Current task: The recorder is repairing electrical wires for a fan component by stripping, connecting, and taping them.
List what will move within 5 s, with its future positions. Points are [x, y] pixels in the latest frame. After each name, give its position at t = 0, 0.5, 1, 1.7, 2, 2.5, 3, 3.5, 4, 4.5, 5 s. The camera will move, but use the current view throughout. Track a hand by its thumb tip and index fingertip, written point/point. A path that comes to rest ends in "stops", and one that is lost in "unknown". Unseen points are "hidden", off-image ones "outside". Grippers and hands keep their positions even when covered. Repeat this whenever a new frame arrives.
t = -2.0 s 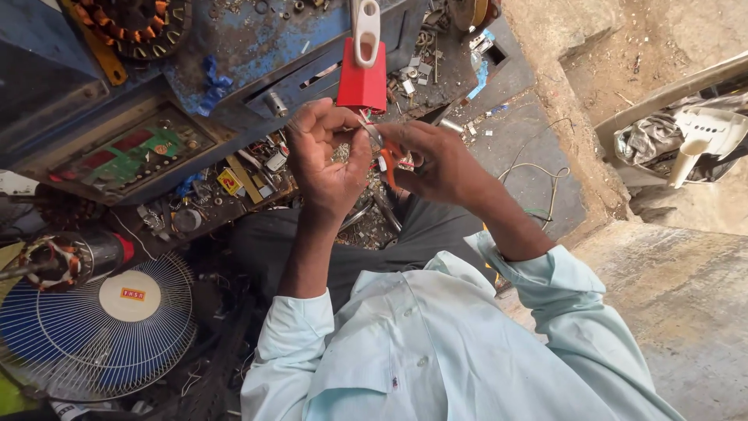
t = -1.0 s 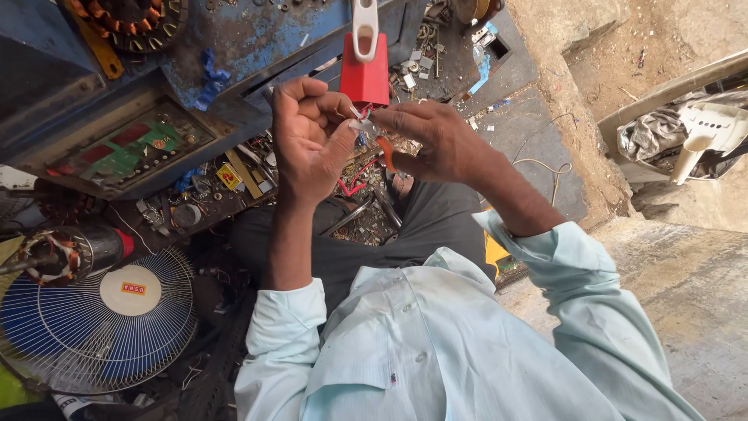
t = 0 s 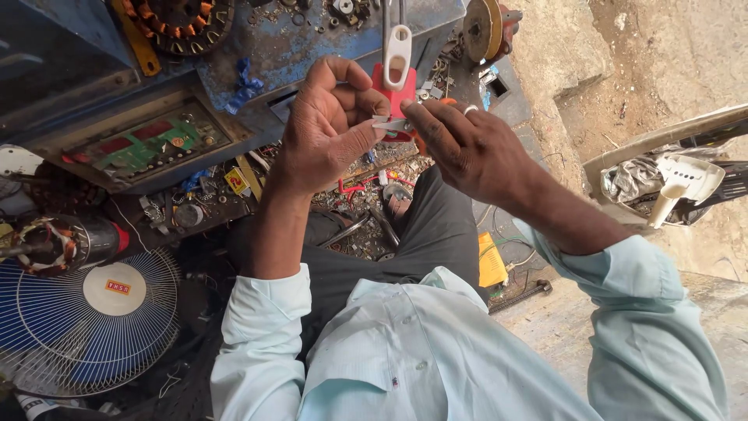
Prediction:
red-handled immersion heater with white clip: [395, 82] [395, 86] [382, 87] [369, 93] [365, 91] [369, 88] [363, 89] [378, 82] [454, 283] [491, 224] [480, 204]
orange-handled scissors: [409, 127] [412, 144] [404, 149] outside [432, 24] [444, 0] [444, 0] [444, 0] [444, 0] hidden hidden
red and black wire lead: [349, 187] [351, 190] [354, 132] [334, 139] [330, 143] [341, 150] [350, 151] [362, 153] [420, 297] [486, 218] [435, 186]
left hand: [380, 129]/[366, 84] [384, 138]/[370, 86] [394, 132]/[354, 86] [363, 130]/[329, 90] [353, 133]/[320, 98] [366, 133]/[337, 106] [364, 130]/[347, 117] [375, 135]/[347, 115] [441, 244]/[428, 227] [476, 236]/[461, 189] [486, 232]/[486, 212]
right hand: [426, 156]/[408, 110] [428, 171]/[398, 125] [413, 179]/[388, 133] [450, 23]/outside [436, 15]/outside [364, 125]/[370, 118] [414, 42]/[414, 50] [395, 37]/[379, 33] [477, 254]/[449, 215] [506, 257]/[468, 267] [493, 232]/[498, 220]

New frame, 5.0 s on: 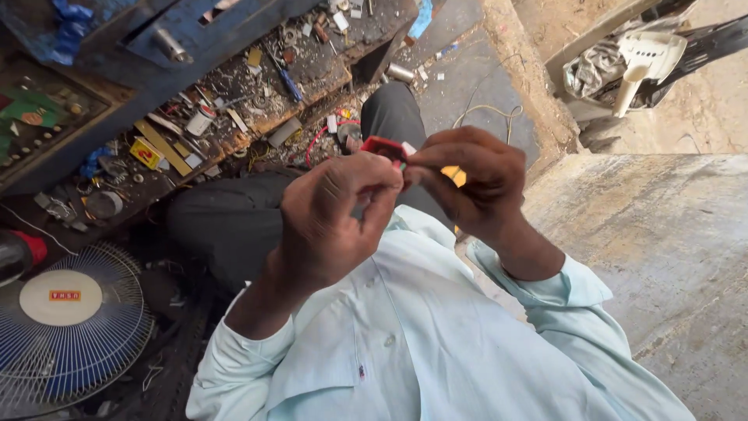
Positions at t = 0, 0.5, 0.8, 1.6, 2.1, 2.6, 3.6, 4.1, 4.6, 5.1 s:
red-handled immersion heater with white clip: [386, 150] [374, 153] [408, 193] [414, 200] [415, 195] [429, 209] [410, 189] [441, 193] stops
red and black wire lead: [316, 143] [323, 136] [380, 186] [412, 180] [400, 186] [407, 189] [413, 192] [408, 186] [433, 176] [337, 125]
left hand: [398, 183]/[382, 164] [406, 180]/[412, 154] [410, 168]/[401, 150] [410, 187]/[427, 144] [420, 184]/[429, 138] [431, 187]/[430, 130] [426, 183]/[426, 155] [433, 175]/[434, 163] [438, 169]/[432, 166] [440, 167]/[439, 163]
right hand: [413, 177]/[415, 162] [417, 181]/[416, 174] [437, 175]/[428, 174] [428, 181]/[432, 177] [427, 180]/[436, 175] [441, 184]/[440, 153] [429, 176]/[446, 166] [449, 166]/[456, 159] [449, 185]/[445, 173] [443, 190]/[453, 175]

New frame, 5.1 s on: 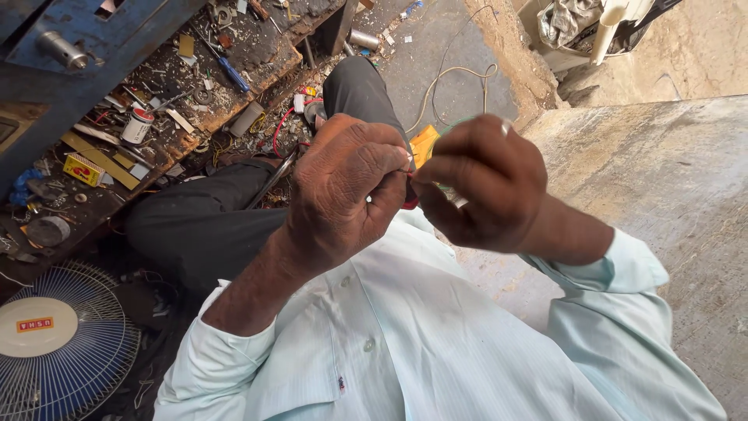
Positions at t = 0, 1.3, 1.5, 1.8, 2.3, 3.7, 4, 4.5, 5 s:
red and black wire lead: [280, 129] [266, 129] [267, 131] [268, 133] [268, 140] [299, 151] [298, 152] [293, 156] [275, 162]
left hand: [404, 162]/[400, 159] [404, 159]/[397, 157] [404, 159]/[398, 157] [411, 164]/[404, 158] [417, 170]/[410, 148] [414, 173]/[414, 152] [416, 175]/[414, 158] [407, 175]/[405, 155] [397, 172]/[391, 155]
right hand: [411, 185]/[419, 170] [426, 162]/[423, 161] [422, 166]/[424, 148] [418, 171]/[424, 155] [411, 168]/[420, 152] [444, 151]/[438, 162] [438, 161]/[438, 143] [427, 155]/[430, 132] [408, 160]/[411, 149]

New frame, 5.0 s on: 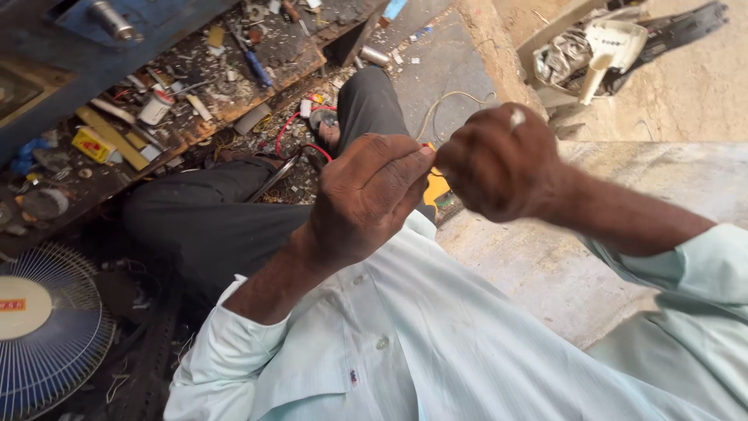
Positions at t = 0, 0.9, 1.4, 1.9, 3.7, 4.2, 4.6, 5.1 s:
red-handled immersion heater with white clip: hidden hidden [370, 178] [367, 190] [365, 157] [369, 142] [370, 137] [393, 141]
red and black wire lead: [313, 149] [285, 178] [284, 196] [281, 194] [303, 128] [318, 104] [318, 103] [349, 105]
left hand: [427, 172]/[430, 153] [417, 178]/[409, 155] [412, 220]/[404, 204] [409, 229]/[405, 212] [360, 164]/[346, 145] [369, 151]/[357, 134] [361, 152]/[351, 132] [384, 149]/[375, 133]
right hand: [435, 163]/[440, 152] [433, 136]/[431, 134] [194, 30]/[205, 24] [199, 69]/[184, 61] unknown

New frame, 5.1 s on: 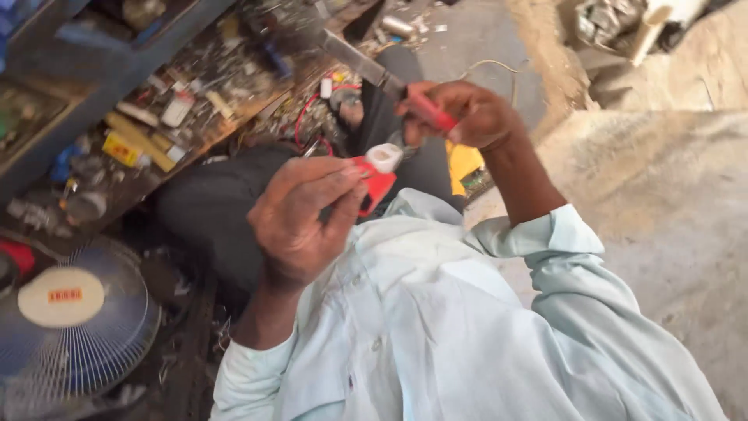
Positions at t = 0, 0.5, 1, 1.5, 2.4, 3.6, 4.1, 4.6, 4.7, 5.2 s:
red-handled immersion heater with white clip: [374, 179] [382, 188] [378, 210] [387, 215] [393, 215] [399, 216] [384, 226] [364, 206] [368, 203] [397, 185]
red-handled pliers: [400, 89] [517, 59] [465, 168] [467, 198] [488, 196] [514, 191] hidden hidden hidden hidden
red and black wire lead: [325, 144] [305, 141] [264, 175] [261, 178] [267, 183] [252, 187] [247, 194] [264, 173] [267, 161] [330, 133]
left hand: [366, 184]/[352, 175] [369, 180]/[362, 173] [384, 197]/[371, 189] [394, 202]/[382, 192] [398, 196]/[388, 190] [407, 205]/[399, 196] [390, 215]/[384, 209] [358, 202]/[346, 199] [357, 207]/[343, 203] [381, 190]/[378, 181]
right hand: [465, 136]/[428, 124] [513, 120]/[469, 135] [532, 132]/[552, 101] [566, 146]/[617, 110] [562, 163]/[591, 122] [617, 171]/[614, 165] unknown

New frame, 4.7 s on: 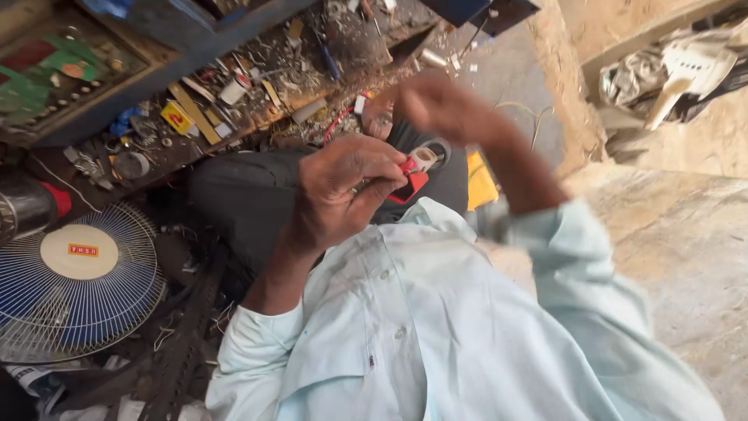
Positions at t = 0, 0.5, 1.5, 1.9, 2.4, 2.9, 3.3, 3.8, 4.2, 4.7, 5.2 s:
red-handled immersion heater with white clip: [413, 177] [437, 169] [470, 133] [482, 112] [515, 138] [496, 147] [498, 131] [497, 127] [503, 122] [511, 128] [504, 116]
red and black wire lead: [335, 124] [391, 112] hidden hidden hidden [473, 188] [457, 166] [456, 172] [457, 167] [456, 165] [462, 167]
left hand: [401, 180]/[392, 171] [422, 171]/[423, 161] [458, 171]/[462, 158] [479, 166]/[516, 152] [490, 180]/[488, 159] [478, 185]/[482, 169] [489, 183]/[491, 168] [490, 171]/[499, 156] [500, 166]/[505, 156] [501, 179]/[510, 145] [504, 172]/[509, 156]
right hand: [394, 113]/[372, 99] [442, 185]/[431, 149] [479, 164]/[491, 154] [489, 168]/[497, 156] [466, 200]/[504, 167] [494, 182]/[511, 175] [499, 174]/[512, 169] [515, 168]/[515, 147] [493, 176]/[509, 166] [504, 179]/[528, 160] [501, 173]/[510, 173]

